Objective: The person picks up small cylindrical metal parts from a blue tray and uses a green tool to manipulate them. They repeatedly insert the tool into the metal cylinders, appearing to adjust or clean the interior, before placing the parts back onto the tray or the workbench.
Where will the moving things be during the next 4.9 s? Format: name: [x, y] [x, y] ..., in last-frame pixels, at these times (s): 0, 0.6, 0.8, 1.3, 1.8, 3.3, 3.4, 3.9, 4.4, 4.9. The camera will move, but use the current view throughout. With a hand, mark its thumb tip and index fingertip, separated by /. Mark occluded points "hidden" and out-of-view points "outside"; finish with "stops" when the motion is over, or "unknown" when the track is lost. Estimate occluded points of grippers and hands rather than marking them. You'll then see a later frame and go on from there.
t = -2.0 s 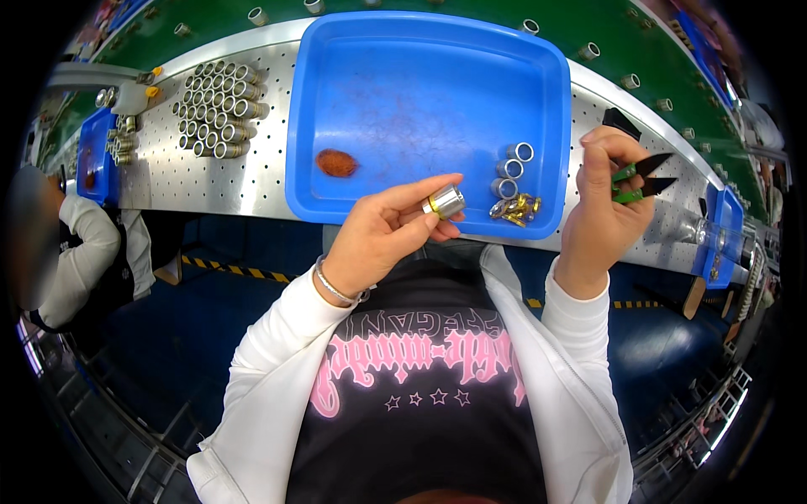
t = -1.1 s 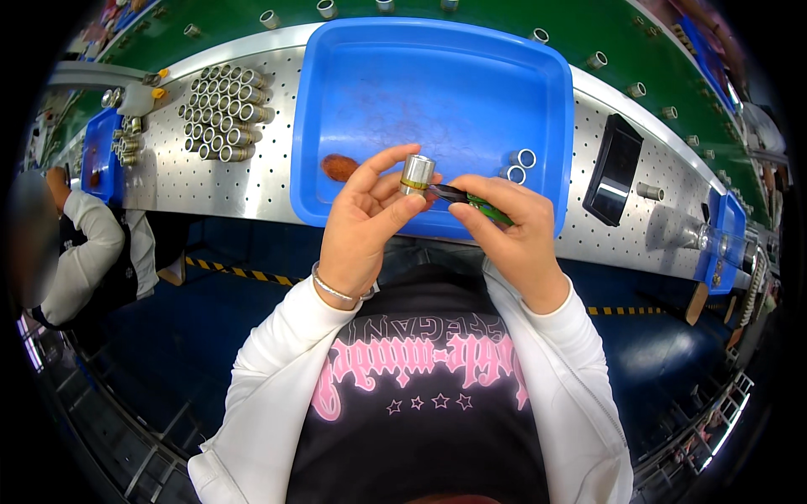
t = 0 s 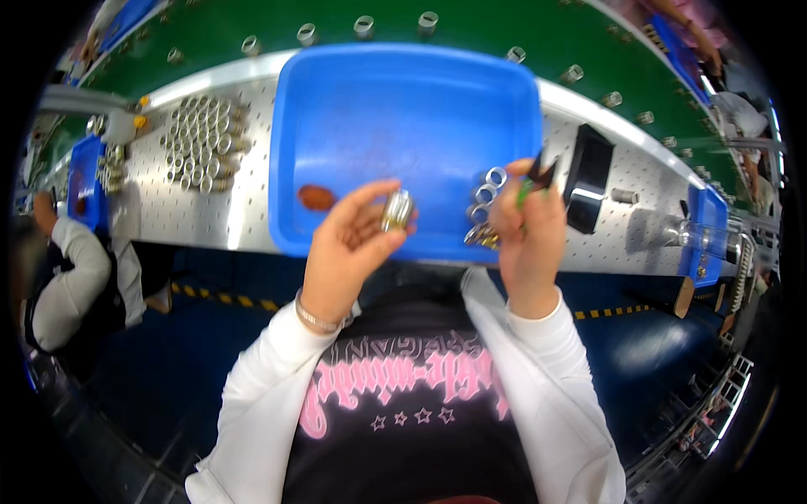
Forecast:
green-handled thread snips: [535, 179] [509, 47] [490, 31] [538, 57] [548, 54] [463, 208] [460, 213] [419, 248] [451, 210] [442, 214]
metal cylinder with yellow band: [398, 209] [484, 42] [478, 33] [526, 62] [525, 55] [545, 62] stops
metal cylinder with yellow band: [211, 185] [211, 185] [211, 185] [211, 185] [211, 185] [218, 186] [211, 189] [375, 238] [385, 211] [385, 212]
left hand: [402, 235]/[397, 183] [409, 264]/[420, 234] [408, 265]/[420, 236] [417, 270]/[435, 249] [408, 256]/[418, 243] [229, 188]/[218, 178] [227, 190]/[212, 180] [375, 257]/[382, 199] [374, 224]/[387, 191] [386, 229]/[369, 166]
right hand: [493, 201]/[489, 174] [491, 48]/[492, 48] [483, 32]/[486, 32] [528, 61]/[534, 60] [534, 49]/[536, 47] [439, 205]/[429, 211] [440, 209]/[429, 215] [403, 245]/[391, 231] [411, 211]/[404, 205] [402, 209]/[402, 190]

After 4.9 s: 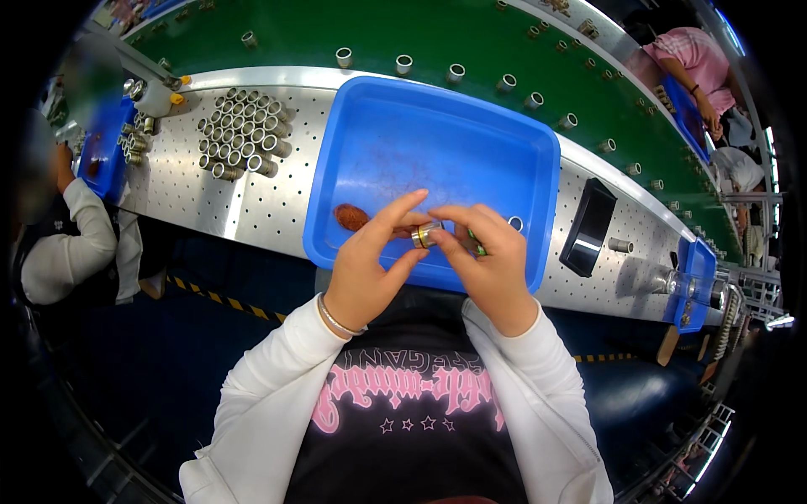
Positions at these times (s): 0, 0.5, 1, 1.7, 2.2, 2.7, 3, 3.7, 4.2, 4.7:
green-handled thread snips: [474, 243] [478, 254] [498, 230] [503, 236] [498, 245] [461, 226] [455, 231] [461, 233] [444, 234] [462, 238]
metal cylinder with yellow band: [427, 234] [413, 217] [424, 228] [419, 218] [420, 221] [412, 209] [412, 211] [413, 211] [415, 212] [421, 218]
left hand: [420, 250]/[418, 192] [404, 230]/[409, 193] [413, 245]/[413, 190] [412, 233]/[416, 198] [416, 239]/[417, 201] [408, 226]/[407, 190] [407, 227]/[406, 189] [408, 228]/[408, 189] [412, 228]/[411, 190] [415, 227]/[416, 197]
right hand: [440, 234]/[443, 217] [439, 250]/[438, 248] [459, 239]/[459, 214] [464, 230]/[471, 223] [455, 236]/[459, 228] [446, 233]/[451, 213] [441, 237]/[445, 220] [434, 240]/[444, 220] [434, 238]/[437, 223] [454, 240]/[453, 219]

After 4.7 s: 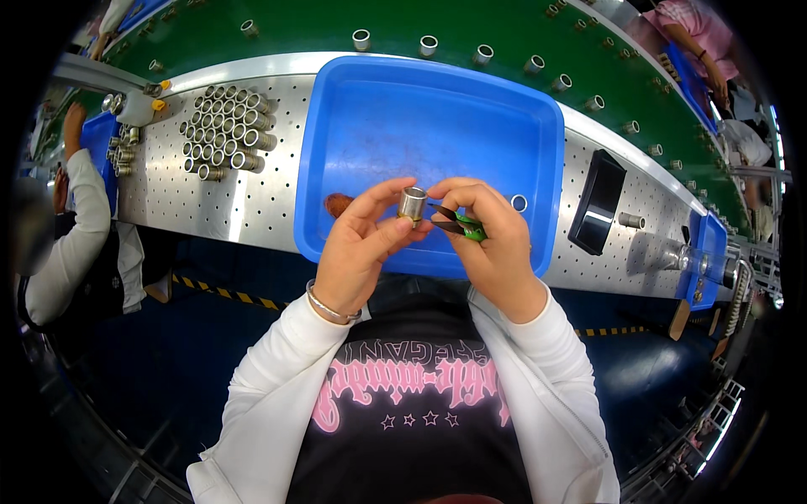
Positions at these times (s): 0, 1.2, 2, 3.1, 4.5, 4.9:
green-handled thread snips: [459, 223] [489, 219] [455, 220] [469, 213] [469, 211] [465, 216]
metal cylinder with yellow band: [412, 204] [423, 213] [408, 200] [413, 205] [431, 222] [413, 203]
left hand: [406, 214]/[408, 180] [418, 229]/[427, 189] [412, 220]/[406, 174] [421, 234]/[410, 182] [427, 244]/[428, 196] [413, 224]/[408, 180]
right hand: [451, 225]/[447, 204] [463, 218]/[472, 194] [440, 224]/[443, 209] [447, 223]/[454, 206] [448, 215]/[440, 211] [454, 221]/[455, 203]

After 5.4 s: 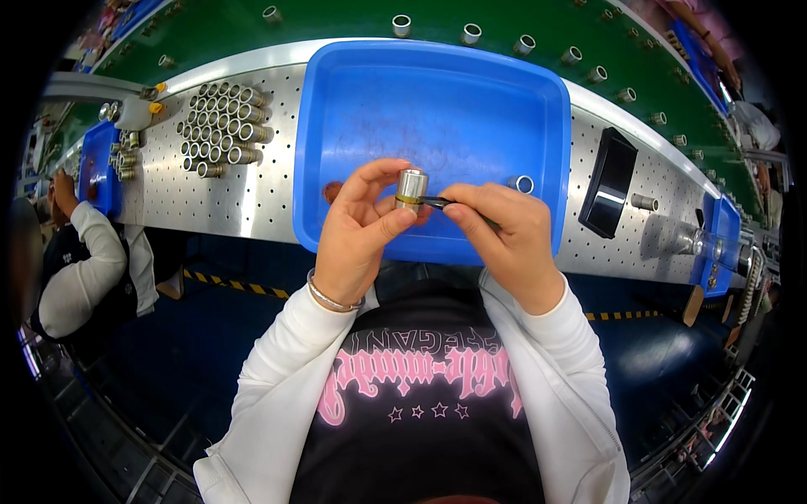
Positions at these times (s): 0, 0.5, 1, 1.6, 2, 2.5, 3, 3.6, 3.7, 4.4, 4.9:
green-handled thread snips: [459, 209] [467, 202] [579, 55] [592, 194] [573, 218] [473, 223] [501, 213] [500, 217] [498, 215] [501, 204] [512, 205]
metal cylinder with yellow band: [411, 189] [445, 205] [569, 55] [561, 61] stops
metal cylinder with yellow band: [241, 155] [241, 155] [241, 155] [247, 157] [252, 158] [432, 211] [442, 206] [424, 192] [424, 188] [443, 210] [430, 203]
left hand: [413, 213]/[403, 163] [425, 230]/[422, 176] [387, 207]/[404, 208] [269, 159]/[268, 140] [255, 167]/[252, 163] [431, 231]/[423, 191] [432, 218]/[431, 177] [414, 207]/[413, 163] [413, 202]/[417, 163] [424, 225]/[425, 170] [426, 221]/[424, 174]
right hand: [450, 211]/[451, 199] [446, 214]/[447, 196] [569, 54]/[573, 54] [573, 180]/[559, 180] [551, 195]/[538, 195] [451, 224]/[445, 203] [466, 210]/[464, 197] [460, 219]/[460, 221] [458, 218]/[458, 216] [472, 209]/[471, 185] [480, 209]/[492, 198]

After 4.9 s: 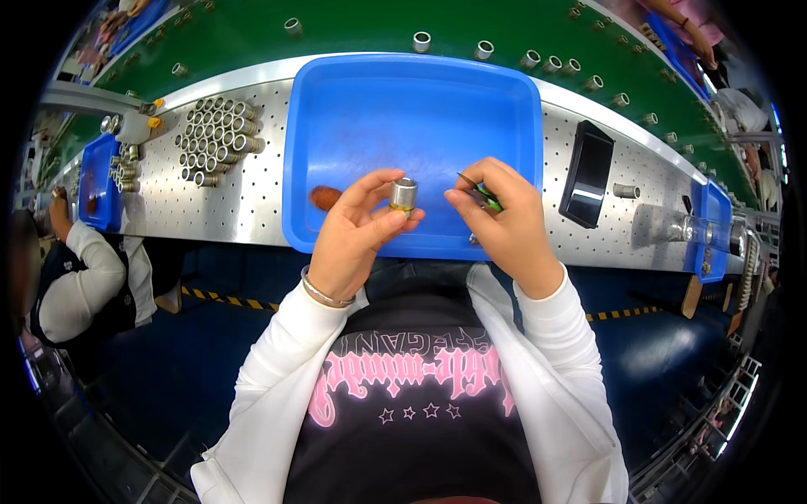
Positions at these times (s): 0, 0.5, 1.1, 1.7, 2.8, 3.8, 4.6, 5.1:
green-handled thread snips: [483, 194] [492, 202] [477, 198] [447, 203] [443, 197] [447, 204] [467, 200] [440, 201]
metal cylinder with yellow band: [403, 195] [399, 192] [410, 201] [394, 187] [392, 186] [402, 193] [407, 202] [390, 185]
left hand: [402, 214]/[400, 173] [395, 206]/[399, 170] [408, 218]/[409, 179] [399, 205]/[390, 166] [390, 197]/[392, 163] [405, 211]/[406, 171] [407, 218]/[416, 178] [396, 201]/[390, 161]
right hand: [453, 199]/[463, 189] [451, 201]/[464, 195] [439, 194]/[446, 190] [431, 212]/[435, 193] [428, 202]/[428, 184] [439, 204]/[434, 189] [451, 202]/[448, 183] [426, 207]/[430, 191]

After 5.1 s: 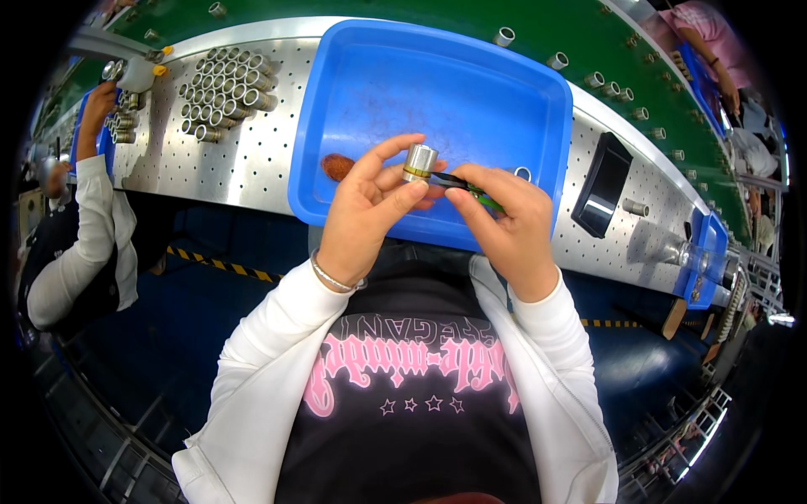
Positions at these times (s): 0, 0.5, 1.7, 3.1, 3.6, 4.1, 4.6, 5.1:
green-handled thread snips: [469, 189] [470, 194] [484, 21] [575, 234] [562, 229] [554, 227] [559, 224] [464, 235]
metal cylinder with yellow band: [419, 164] [422, 165] [469, 24] [493, 35] stops
metal cylinder with yellow band: [256, 98] [256, 98] [256, 98] [256, 98] [256, 98] [256, 98] [251, 100] [384, 188]
left hand: [424, 182]/[419, 138] [425, 188]/[422, 140] [382, 181]/[395, 173] [289, 150]/[293, 151] [294, 154]/[287, 159] [291, 166]/[282, 159] [258, 115]/[253, 106] [373, 191]/[374, 176]
right hand: [453, 193]/[460, 177] [454, 194]/[458, 181] [475, 23]/[477, 20] [577, 218]/[564, 210] [553, 207]/[550, 227] [539, 212]/[546, 228] [542, 206]/[546, 222] [452, 228]/[451, 198]

